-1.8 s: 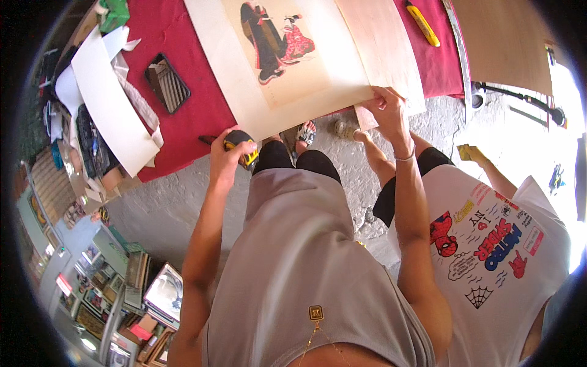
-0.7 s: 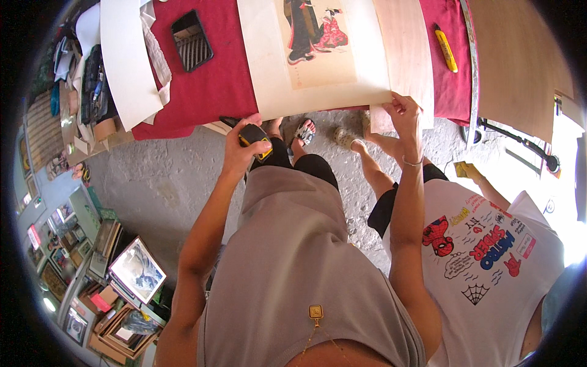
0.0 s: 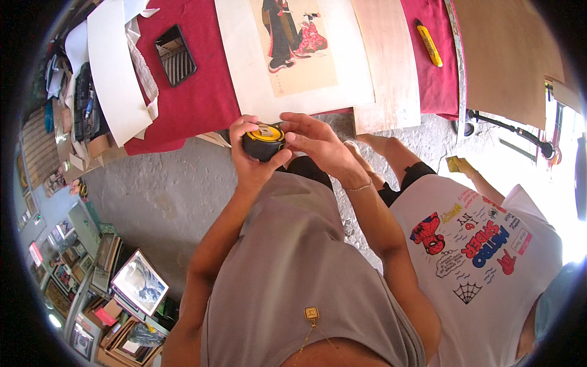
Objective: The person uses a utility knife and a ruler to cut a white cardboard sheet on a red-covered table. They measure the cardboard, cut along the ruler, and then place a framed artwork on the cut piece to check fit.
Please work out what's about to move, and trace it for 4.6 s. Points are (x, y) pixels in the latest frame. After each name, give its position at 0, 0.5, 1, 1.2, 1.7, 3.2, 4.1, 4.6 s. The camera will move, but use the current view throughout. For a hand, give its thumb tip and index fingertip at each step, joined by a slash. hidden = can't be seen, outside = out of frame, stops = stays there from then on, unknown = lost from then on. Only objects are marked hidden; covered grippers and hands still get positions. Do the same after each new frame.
yellow and black tape measure: (263, 142) (229, 123) (195, 103) (190, 108) (193, 112) (197, 103) (198, 105) (178, 125)
left hand: (290, 153)/(254, 127) (249, 124)/(221, 109) (213, 96)/(189, 92) (211, 99)/(177, 94) (220, 103)/(161, 108) (225, 100)/(176, 101) (225, 102)/(177, 101) (212, 115)/(164, 115)
right hand: (288, 137)/(281, 119) (315, 106)/(310, 96) (384, 61)/(385, 55) (388, 63)/(390, 57) (385, 64)/(391, 55) (383, 66)/(391, 58) (385, 68)/(390, 57) (402, 65)/(407, 59)

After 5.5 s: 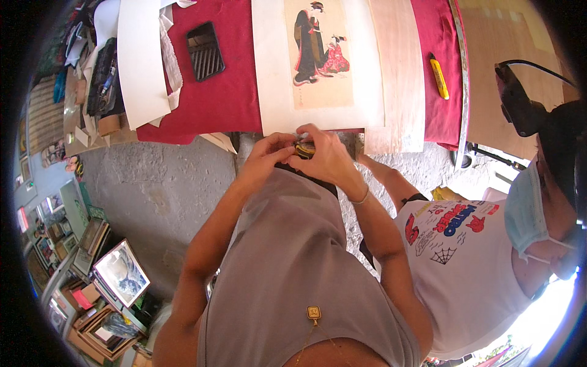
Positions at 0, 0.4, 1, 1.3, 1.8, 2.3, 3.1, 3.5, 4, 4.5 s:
yellow and black tape measure: (305, 149) (409, 95) (407, 92) (407, 91) (405, 90) (400, 91) (378, 84) (384, 94) (386, 87) (384, 92)
left hand: (292, 149)/(294, 141) (260, 97)/(256, 97) (264, 98)/(258, 99) (264, 97)/(258, 99) (262, 97)/(257, 95) (259, 97)/(254, 94) (255, 93)/(249, 95) (262, 95)/(257, 94) stops
right hand: (292, 158)/(298, 137) (399, 96)/(400, 89) (397, 92)/(401, 86) (397, 91)/(400, 86) (398, 92)/(399, 86) (385, 88)/(393, 89) (360, 87)/(364, 83) (361, 83)/(370, 81) (374, 89)/(378, 84) (374, 94)/(379, 89)

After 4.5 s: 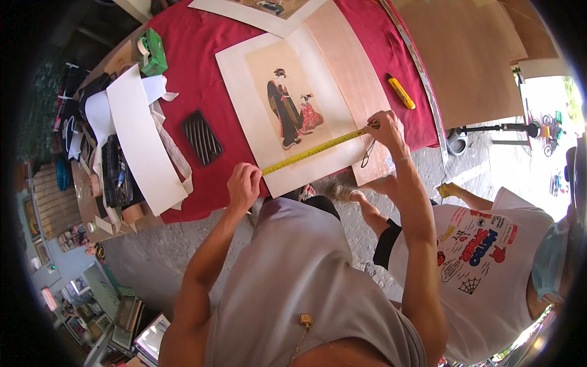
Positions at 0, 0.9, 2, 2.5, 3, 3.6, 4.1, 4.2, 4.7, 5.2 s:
yellow and black tape measure: (375, 126) (394, 132) (358, 157) (324, 205) (318, 192) (314, 186) stops
left hand: (258, 171)/(255, 171) (266, 158)/(248, 155) (337, 158)/(339, 144) (253, 70)/(260, 64) (249, 47)/(251, 41) (248, 47)/(251, 42) (246, 45)/(248, 41) (246, 45)/(249, 41) (247, 47)/(245, 45) (249, 46)/(251, 40)
right hand: (366, 131)/(369, 124) (360, 126)/(364, 119) (348, 162)/(365, 133) (319, 213)/(322, 207) (316, 200)/(316, 201) (311, 190)/(312, 194) (309, 190)/(313, 193) (309, 190)/(312, 192) (306, 188)/(311, 189) (311, 195)/(313, 197)

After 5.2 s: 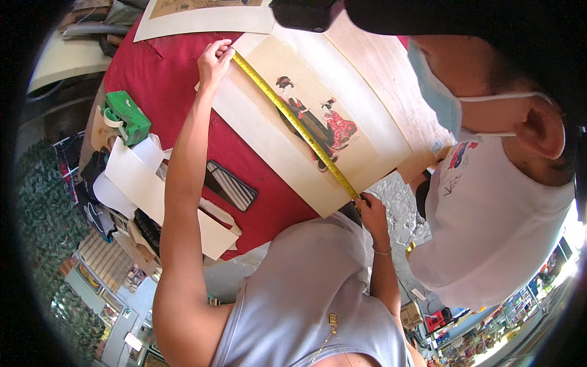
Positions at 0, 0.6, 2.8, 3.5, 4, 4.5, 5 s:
yellow and black tape measure: (362, 203) (362, 202) (365, 200) (364, 201) (364, 200) (370, 199) (435, 126)
right hand: (358, 199)/(360, 195) (358, 196)/(359, 195) (362, 195)/(363, 194) (362, 192)/(363, 191) (361, 192)/(362, 191) (366, 189)/(369, 190) (415, 119)/(428, 110)

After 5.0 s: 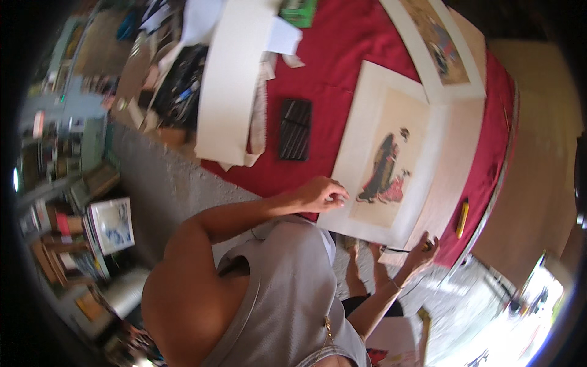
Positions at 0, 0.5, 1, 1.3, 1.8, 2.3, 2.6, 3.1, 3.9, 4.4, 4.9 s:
yellow and black tape measure: (427, 247) (434, 232) stops
yellow and black pencil: hidden (503, 116) (503, 116) (503, 116) (503, 116) (503, 116) (503, 116) (504, 113) (469, 151) (471, 156) (474, 159)
left hand: (342, 204)/(346, 196) (225, 179)/(220, 172) (181, 140)/(172, 136) (162, 132)/(164, 130) (168, 126)/(164, 124) (225, 126)/(205, 115) (293, 171)/(282, 155) (279, 167)/(266, 159) (285, 168)/(272, 158) stops
right hand: (424, 231)/(433, 235) (423, 198)/(437, 193) (358, 188)/(366, 181) (335, 192)/(341, 188) (343, 205)/(350, 203) (474, 173)/(474, 171) (494, 131)/(497, 127) (496, 117)/(499, 118) (459, 140)/(461, 148) (462, 145)/(462, 152) (466, 148)/(466, 156)

